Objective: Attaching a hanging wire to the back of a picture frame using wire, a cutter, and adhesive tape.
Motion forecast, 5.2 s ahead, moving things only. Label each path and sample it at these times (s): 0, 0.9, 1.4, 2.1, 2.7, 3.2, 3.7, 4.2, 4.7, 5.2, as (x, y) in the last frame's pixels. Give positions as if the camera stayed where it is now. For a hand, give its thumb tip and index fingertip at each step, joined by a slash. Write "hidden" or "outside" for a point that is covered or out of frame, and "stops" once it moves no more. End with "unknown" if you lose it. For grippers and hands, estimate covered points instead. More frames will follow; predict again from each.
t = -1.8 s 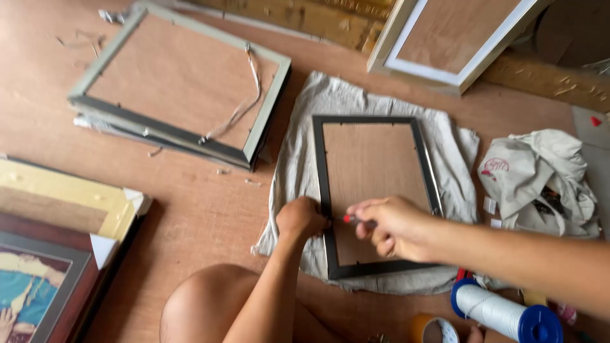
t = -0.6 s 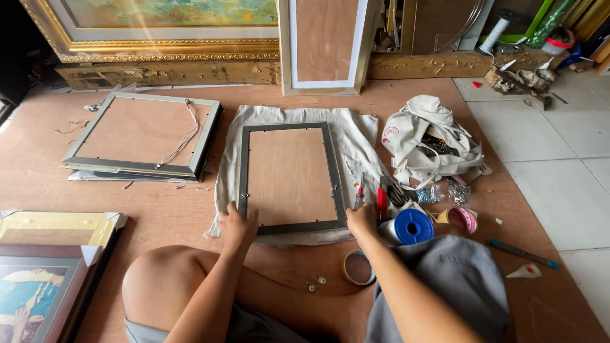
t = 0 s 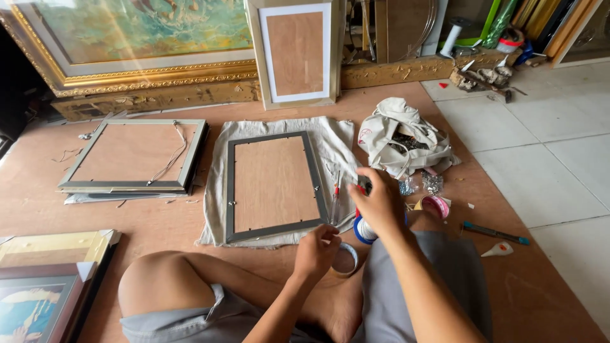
blue spool of white cord: (367, 225) (308, 233) (298, 252) stops
length of white cord: hidden (282, 216) (265, 219) (245, 201) (240, 185) (274, 176) (277, 203) (291, 176) (269, 169) (284, 210)
left hand: (339, 240)/(338, 234) (269, 219)/(271, 223) (242, 207)/(243, 211) (189, 193)/(186, 190) (156, 204)/(158, 203) (175, 191)/(172, 188) (236, 189)/(227, 178) (260, 171)/(268, 184) (182, 131)/(191, 150) (217, 206)/(185, 212)
right hand: (351, 186)/(358, 172) (301, 227)/(293, 208) (286, 230)/(291, 232) (303, 201)/(292, 209) (332, 174)/(315, 161) (370, 162)/(364, 159) (325, 181)/(322, 193) (331, 179)/(328, 170) (332, 182)/(323, 186) (318, 197)/(317, 200)

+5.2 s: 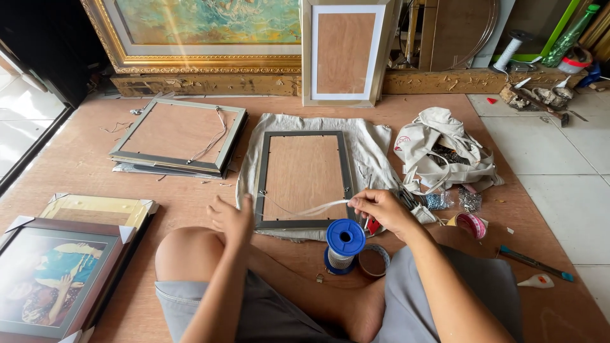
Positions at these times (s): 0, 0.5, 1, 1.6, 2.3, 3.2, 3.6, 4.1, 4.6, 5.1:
blue spool of white cord: (343, 245) (327, 255) (319, 259) stops
length of white cord: (315, 209) (279, 213) (312, 204) (309, 194) (334, 189) (287, 217) stops
red utility knife: (373, 225) (373, 225) (355, 221) (337, 217) (362, 195) (398, 196) hidden hidden hidden (394, 219)
left hand: (249, 195)/(217, 197) (344, 196)/(341, 209) (306, 201)/(314, 209) (305, 196)/(304, 198) (343, 194)/(341, 202) (339, 204)/(340, 213) (336, 196)/(339, 210) (341, 207)/(339, 220) (332, 203)/(332, 191) (348, 214)/(351, 213)
right hand: (351, 200)/(348, 203) (378, 199)/(377, 199) (371, 216)/(378, 212) (339, 230)/(329, 211) (353, 205)/(354, 190) (395, 210)/(399, 205) (347, 196)/(343, 193) (337, 197)/(335, 195) (340, 196)/(337, 197) (345, 216)/(342, 218)

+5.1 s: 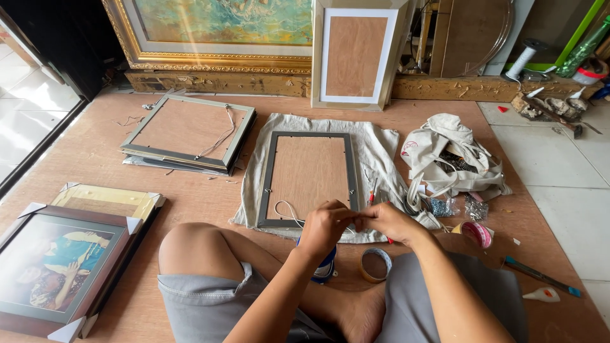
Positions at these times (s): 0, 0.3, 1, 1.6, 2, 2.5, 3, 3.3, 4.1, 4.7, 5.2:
length of white cord: (291, 214) (336, 223) (330, 206) (313, 204) (312, 206) (314, 207) (310, 203) (310, 207) (312, 210) (297, 193) (297, 194)
left hand: (354, 218)/(357, 217) (342, 206)/(341, 208) (285, 190)/(286, 191) (294, 200)/(299, 193) (295, 200)/(300, 192) (296, 199)/(299, 192) (296, 199)/(299, 193) (295, 199)/(299, 193) (296, 198)/(299, 193) (292, 199)/(297, 192) (292, 194)/(297, 191)
right hand: (351, 220)/(348, 221) (344, 212)/(344, 213) (325, 186)/(327, 189) (305, 180)/(308, 185) (307, 184)/(307, 187) (302, 187)/(302, 192) (303, 189)/(302, 186) (302, 194)/(304, 193) (297, 191)/(299, 192) stops

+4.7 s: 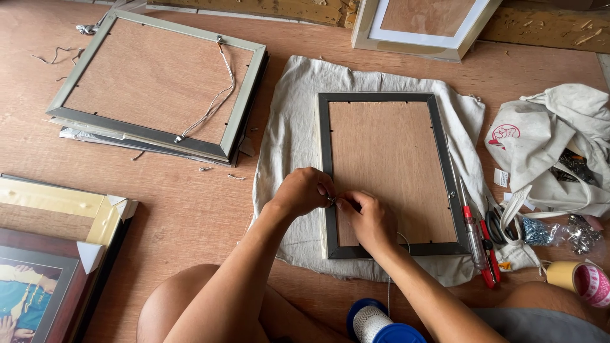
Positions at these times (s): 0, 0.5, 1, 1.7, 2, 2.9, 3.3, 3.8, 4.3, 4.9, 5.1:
length of white cord: (336, 201) (337, 204) (340, 203) (338, 200) (339, 201) (380, 216) (374, 226) (462, 223) (415, 206) (424, 202) (426, 201)
left hand: (327, 205)/(334, 196) (329, 202)/(336, 198) (328, 201)/(336, 197) (329, 198)/(333, 196) (324, 194)/(328, 191) (373, 226)/(364, 209) (368, 222)/(365, 198) (348, 215)/(342, 183) (335, 194)/(336, 198) (329, 199)/(330, 187) (328, 203)/(324, 187)
right hand: (339, 199)/(338, 198) (339, 203)/(340, 203) (342, 203)/(345, 203) (339, 200)/(338, 197) (340, 206)/(343, 203) (385, 229)/(377, 198) (390, 222)/(389, 205) (598, 205)/outside (542, 201)/(569, 184) (579, 190)/outside (581, 188)/outside

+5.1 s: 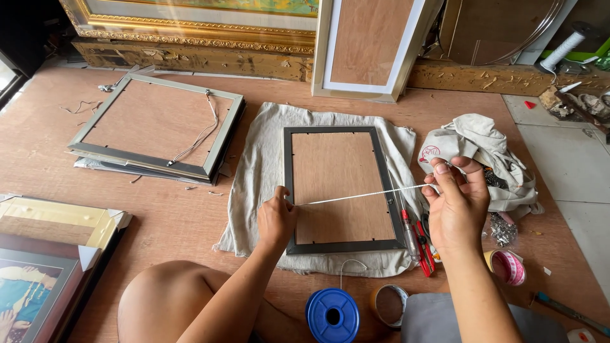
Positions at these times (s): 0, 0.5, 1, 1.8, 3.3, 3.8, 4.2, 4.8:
length of white cord: (356, 195) (355, 204) (360, 192) (350, 232) (343, 240) (341, 241) (342, 240) (337, 236)
left hand: (291, 210)/(287, 197) (290, 211)/(286, 198) (292, 207)/(294, 205) (335, 230)/(336, 230) (359, 209)/(362, 215) (360, 212)/(361, 215) (365, 213)/(366, 209) (362, 214)/(364, 210)
right hand: (437, 167)/(455, 161) (431, 171)/(444, 166) (452, 167)/(471, 163) (389, 201)/(397, 184) (374, 219)/(379, 223) (366, 221)/(371, 229) (370, 219)/(372, 223) (366, 218)/(367, 223)

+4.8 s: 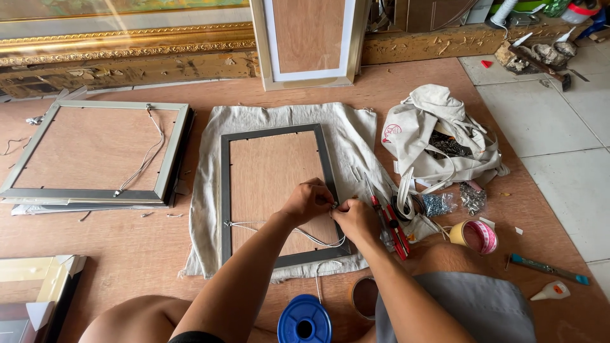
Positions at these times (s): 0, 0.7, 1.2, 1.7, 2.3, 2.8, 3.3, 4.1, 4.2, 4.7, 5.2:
length of white cord: (307, 234) (307, 235) (307, 236) (307, 235) (255, 224) (260, 218) stops
left hand: (330, 207)/(331, 203) (331, 206)/(332, 201) (331, 206)/(332, 202) (329, 202)/(340, 194) (335, 178)/(343, 172) (333, 208)/(332, 198) (331, 209)/(337, 204) (333, 200)/(336, 198) (331, 199)/(336, 198) (330, 203)/(336, 198) (332, 204)/(335, 200)
right hand: (332, 212)/(335, 216) (333, 213)/(335, 215) (331, 212)/(335, 214) (331, 208)/(337, 209) (337, 187)/(336, 186) (335, 205)/(339, 200) (336, 215)/(340, 220) (332, 211)/(335, 215) (328, 207)/(335, 215) stops

